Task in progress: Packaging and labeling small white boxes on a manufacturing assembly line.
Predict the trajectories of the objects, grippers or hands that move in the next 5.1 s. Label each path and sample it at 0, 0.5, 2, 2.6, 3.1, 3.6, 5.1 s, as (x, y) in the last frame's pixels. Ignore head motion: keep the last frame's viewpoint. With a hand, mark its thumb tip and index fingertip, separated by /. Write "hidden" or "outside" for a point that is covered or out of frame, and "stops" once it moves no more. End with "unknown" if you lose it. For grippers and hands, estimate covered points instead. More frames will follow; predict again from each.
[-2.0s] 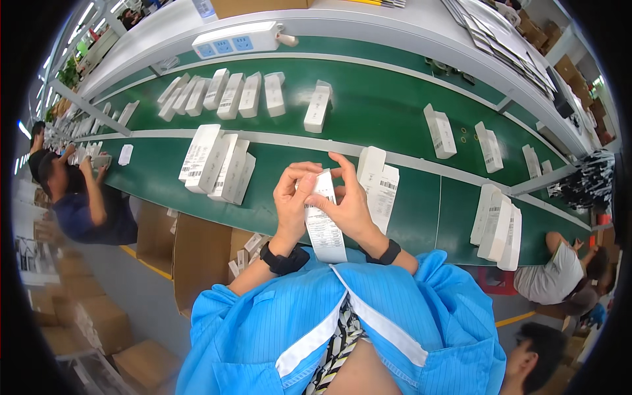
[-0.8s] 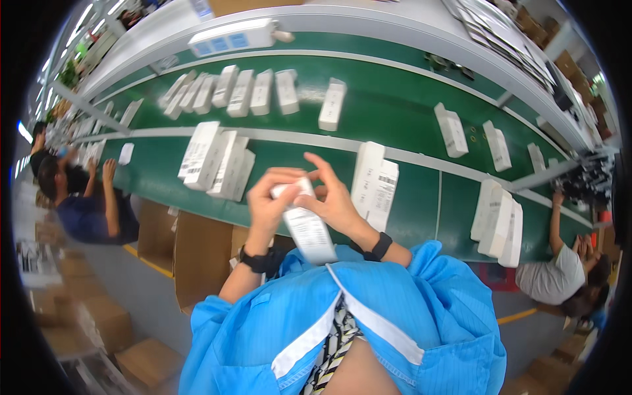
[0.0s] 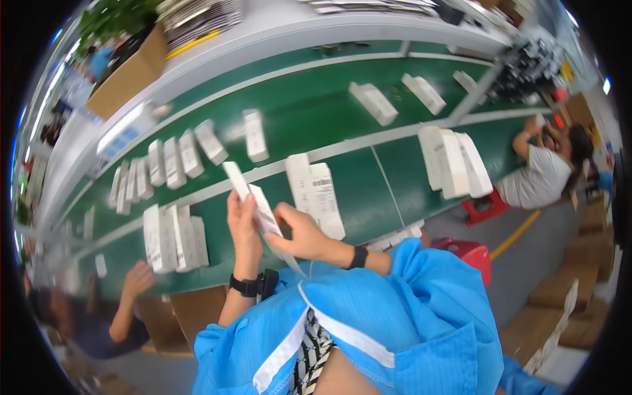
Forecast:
small white barcode box: (261, 212) (312, 206) (452, 361) (447, 326) (447, 321) (444, 318) (381, 355)
red plastic stool: (464, 259) (464, 259) (464, 259) (464, 259) (471, 270) (463, 218) (461, 224)
left hand: (251, 197)/(248, 184) (266, 191)/(281, 182) (442, 333)/(442, 333) (421, 316)/(415, 309) (431, 319)/(422, 317) (433, 317)/(422, 316) (371, 341)/(348, 306)
right hand: (272, 234)/(278, 218) (277, 235)/(299, 181) (439, 344)/(452, 319) (476, 298)/(475, 303) (488, 283)/(482, 283) (483, 232)/(478, 234) (373, 351)/(384, 302)

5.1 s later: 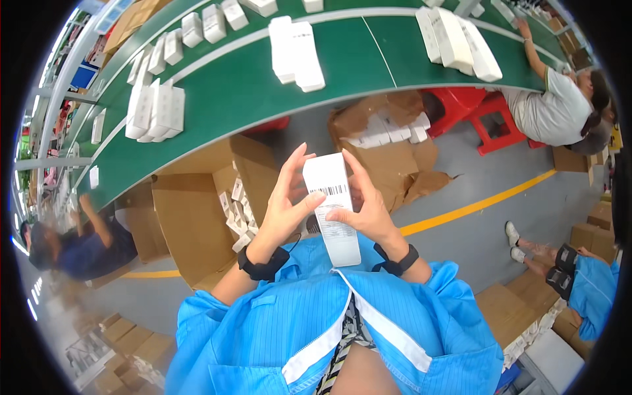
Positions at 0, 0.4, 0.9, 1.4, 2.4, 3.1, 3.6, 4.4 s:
small white barcode box: (334, 209) (205, 193) hidden hidden hidden hidden hidden hidden
small white barcode box: (305, 56) (305, 56) (304, 46) (229, 41) (231, 29) (195, 49) (177, 78) hidden
small white barcode box: hidden hidden hidden (292, 55) (292, 55) (292, 55) (292, 55) (209, 84)
left hand: (327, 201)/(301, 147) (200, 181)/(178, 160) (213, 107)/(208, 96) (219, 29)/(218, 22) (204, 13)/(201, 12) (177, 25)/(176, 20) (152, 60)/(157, 56) (160, 59)/(160, 58)
right hand: (329, 217)/(350, 153) (308, 113)/(323, 96) (304, 40)/(312, 38) (208, 44)/(233, 13) (213, 30)/outside (183, 41)/(203, 6) (165, 68)/(175, 37) (180, 76)/(187, 63)

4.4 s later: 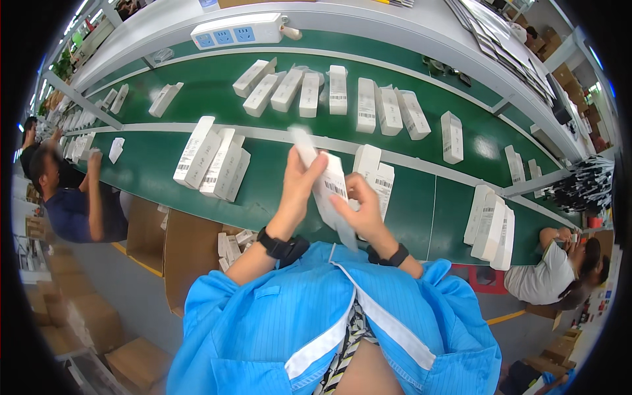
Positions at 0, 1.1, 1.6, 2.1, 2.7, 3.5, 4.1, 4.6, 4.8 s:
small white barcode box: (330, 190) (309, 176) (319, 175) (319, 190) (313, 201) (302, 206) hidden hidden hidden
small white barcode box: (381, 188) (381, 188) (381, 188) (381, 188) (381, 188) (381, 188) (363, 166) (264, 186) (251, 189)
left hand: (323, 162)/(310, 141) (305, 157)/(297, 121) (316, 155)/(316, 123) (294, 156)/(305, 147) (280, 149)/(290, 148) (269, 162)/(272, 161) (248, 190)/(244, 181) (261, 156)/(237, 130) (249, 153)/(227, 129)
right hand: (334, 198)/(344, 185) (294, 207)/(318, 145) (306, 192)/(340, 131) (296, 176)/(326, 129) (292, 182)/(309, 151) (282, 180)/(298, 140) (381, 159)/(385, 158) (278, 183)/(285, 139) (261, 197)/(268, 137)

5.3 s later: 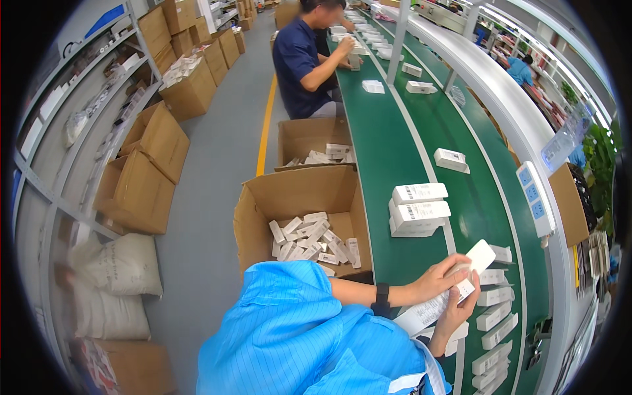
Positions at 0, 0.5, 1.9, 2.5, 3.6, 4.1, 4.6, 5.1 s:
small white barcode box: (441, 299) (421, 294) hidden hidden hidden hidden hidden hidden
small white barcode box: hidden hidden (442, 320) (444, 305) (432, 272) (419, 261) hidden hidden
small white barcode box: hidden hidden (420, 342) (420, 342) (420, 342) (420, 342) (426, 345) (406, 271)
left hand: (466, 275)/(470, 260) (450, 263)/(451, 255) (466, 309)/(468, 293) (467, 279)/(469, 272) (456, 241)/(453, 247) (438, 225)/(444, 226) (388, 194)/(390, 191) (450, 222)/(452, 207)
right hand: (457, 286)/(474, 272) (437, 273)/(463, 257) (436, 321)/(447, 321) (445, 294)/(479, 290) (442, 253)/(472, 250) (435, 247)/(460, 241) (447, 324)/(446, 331) (426, 235)/(460, 230)

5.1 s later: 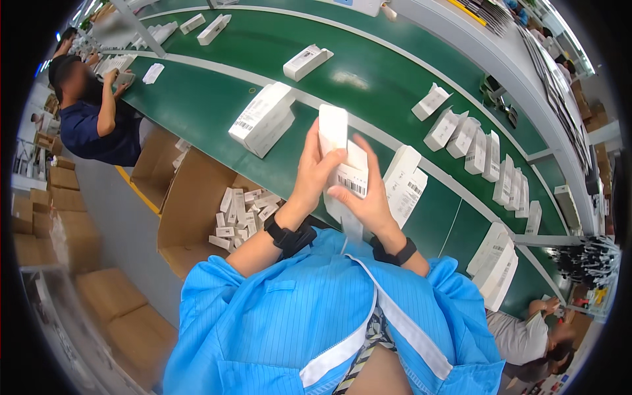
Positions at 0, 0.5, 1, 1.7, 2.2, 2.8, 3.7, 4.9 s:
small white barcode box: (347, 176) (335, 186) (323, 190) hidden hidden hidden hidden hidden
small white barcode box: (407, 194) (407, 194) (407, 194) (397, 186) (294, 144) (247, 155) (218, 150) hidden
small white barcode box: hidden hidden hidden hidden (369, 168) (369, 168) (369, 168) (286, 132)
left hand: (342, 148)/(328, 120) (309, 140)/(311, 136) (294, 138)/(297, 146) (251, 148)/(253, 144) (291, 119)/(283, 96) (235, 113)/(240, 111) (213, 122)/(212, 113) (264, 98)/(278, 88)
right hand: (332, 187)/(360, 140) (313, 162)/(334, 135) (293, 160)/(322, 122) (408, 185)/(416, 188) (279, 153)/(308, 113) (243, 131)/(273, 101) (289, 124)/(302, 103) (276, 123)/(302, 87)

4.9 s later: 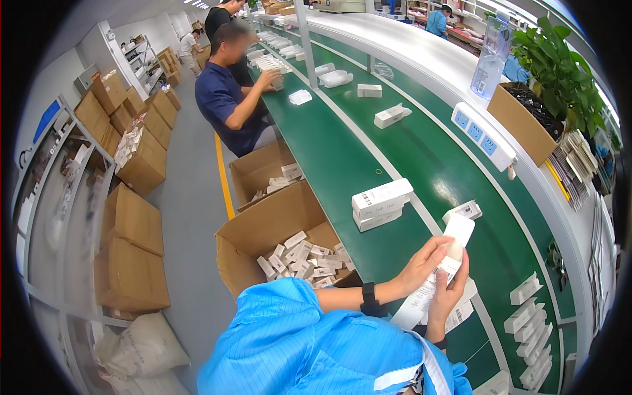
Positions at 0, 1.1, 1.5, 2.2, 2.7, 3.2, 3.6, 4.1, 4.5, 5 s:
small white barcode box: (436, 278) (419, 296) (351, 257) hidden hidden hidden hidden hidden hidden hidden
small white barcode box: (459, 310) (459, 310) (443, 321) (444, 301) (433, 317) (420, 318) (414, 318) (410, 314) (306, 274) hidden
small white barcode box: hidden hidden hidden (452, 322) (452, 322) (452, 322) (452, 322) (452, 322) (452, 326) (441, 294)
left hand: (444, 250)/(453, 244) (440, 262)/(437, 265) (365, 221)/(365, 220) (449, 271)/(454, 254) (455, 285)/(459, 276) (443, 281)/(441, 283) (438, 279)/(441, 279) (417, 280)/(428, 271) (385, 255)/(387, 248) (454, 272)/(451, 250)
right hand: (438, 272)/(466, 251) (428, 273)/(456, 257) (447, 324)/(457, 331) (442, 289)/(476, 273) (438, 294)/(469, 284) (425, 295)/(458, 276) (415, 298)/(456, 273) (436, 291)/(457, 274) (459, 332)/(462, 339) (427, 305)/(445, 284)

